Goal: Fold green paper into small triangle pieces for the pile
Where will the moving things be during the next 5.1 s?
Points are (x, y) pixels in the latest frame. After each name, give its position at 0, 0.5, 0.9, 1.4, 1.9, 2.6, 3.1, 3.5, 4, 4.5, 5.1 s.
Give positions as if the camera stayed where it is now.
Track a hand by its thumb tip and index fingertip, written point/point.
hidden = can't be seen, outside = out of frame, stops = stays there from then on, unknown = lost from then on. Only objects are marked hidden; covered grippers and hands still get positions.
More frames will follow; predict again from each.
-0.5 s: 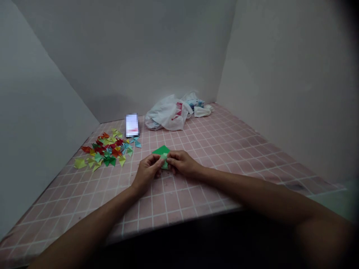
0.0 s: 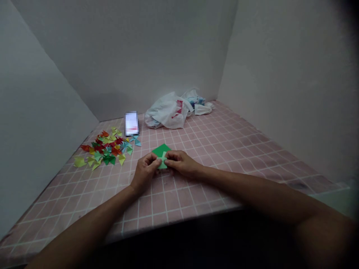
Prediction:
small folded light green paper: (162, 163) (162, 162) (163, 162) (163, 158) (163, 158) (165, 159) (159, 122) (147, 109) stops
left hand: (163, 160)/(158, 164) (160, 155)/(158, 165) (163, 156)/(159, 166) (163, 158)/(159, 167) (161, 158)/(158, 166) (165, 154)/(161, 162) (159, 125)/(161, 124) (147, 110)/(149, 117) (145, 110)/(141, 110) stops
right hand: (163, 162)/(169, 166) (163, 163)/(170, 168) (163, 164)/(171, 170) (165, 162)/(172, 167) (165, 160)/(172, 165) (166, 158)/(172, 163) (160, 132)/(157, 133) (148, 108)/(154, 105) (147, 107)/(149, 107) (149, 109)/(148, 105) (149, 109)/(148, 105)

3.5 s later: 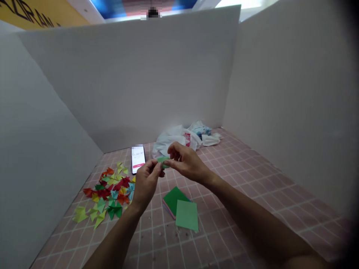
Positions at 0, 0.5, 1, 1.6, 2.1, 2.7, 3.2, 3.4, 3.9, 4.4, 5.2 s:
small folded light green paper: (163, 161) (163, 167) (162, 165) (163, 166) (164, 167) (164, 167) (165, 168) (166, 168) (165, 168) (166, 169) (167, 175)
left hand: (162, 163)/(164, 168) (161, 167)/(157, 166) (163, 168)/(158, 165) (162, 169)/(158, 166) (163, 169)/(159, 166) (164, 168)/(159, 165) (164, 169)/(160, 166) (165, 170)/(161, 168) (161, 172)/(160, 171) (161, 170)/(163, 172) (167, 173)/(165, 171)
right hand: (164, 162)/(170, 157) (164, 166)/(166, 163) (166, 166)/(165, 162) (167, 165)/(165, 162) (167, 167)/(164, 163) (167, 167)/(164, 164) (167, 167)/(165, 165) (166, 168)/(165, 165) (166, 161)/(167, 164) (168, 167)/(168, 171) (168, 172)/(167, 170)

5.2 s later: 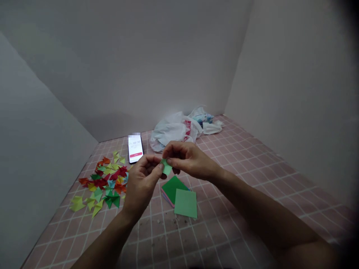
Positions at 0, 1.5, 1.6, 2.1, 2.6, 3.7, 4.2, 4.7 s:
left hand: (165, 164)/(164, 162) (164, 163)/(161, 162) (164, 162)/(161, 162) (159, 164)/(157, 163) (158, 165)/(160, 164) (161, 163)/(157, 160) (162, 161)/(161, 159) (162, 160)/(164, 162)
right hand: (167, 163)/(166, 161) (166, 163)/(167, 162) (166, 164)/(167, 161) (168, 164)/(168, 158) (167, 152)/(169, 156) (167, 159)/(171, 162) stops

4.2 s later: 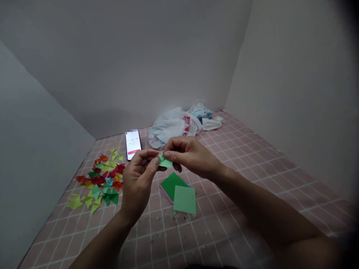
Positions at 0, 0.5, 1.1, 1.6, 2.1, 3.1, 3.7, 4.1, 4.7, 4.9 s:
left hand: (159, 157)/(159, 155) (159, 156)/(161, 158) (158, 157)/(161, 158) (159, 157)/(161, 158) (158, 158)/(161, 158) (160, 156)/(161, 160) (160, 157)/(163, 159) (159, 157)/(160, 162) (156, 157)/(157, 162) (155, 155)/(156, 161)
right hand: (163, 155)/(167, 159) (162, 157)/(168, 161) (160, 157)/(166, 161) (161, 156)/(165, 160) (162, 156)/(166, 160) (161, 157)/(165, 163) (163, 157)/(167, 161) (164, 154)/(168, 161) (168, 150)/(172, 155) (165, 149)/(167, 152)

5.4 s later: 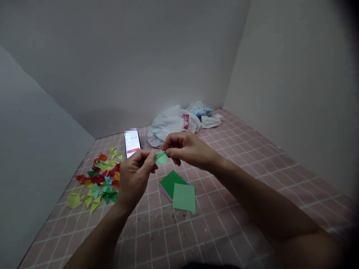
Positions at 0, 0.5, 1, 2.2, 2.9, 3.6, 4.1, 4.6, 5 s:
small folded light green paper: (161, 158) (155, 155) (155, 151) (154, 155) (153, 151) stops
left hand: (155, 154)/(157, 160) (149, 151)/(152, 157) (151, 153)/(151, 150) (152, 152)/(153, 154) (156, 153)/(149, 148) (154, 154)/(152, 156) (153, 155)/(151, 159) stops
right hand: (167, 153)/(165, 154) (160, 155)/(158, 156) (163, 151)/(159, 154) (158, 155)/(159, 159) (157, 152)/(158, 157) (158, 151)/(161, 155) (160, 151)/(162, 152) stops

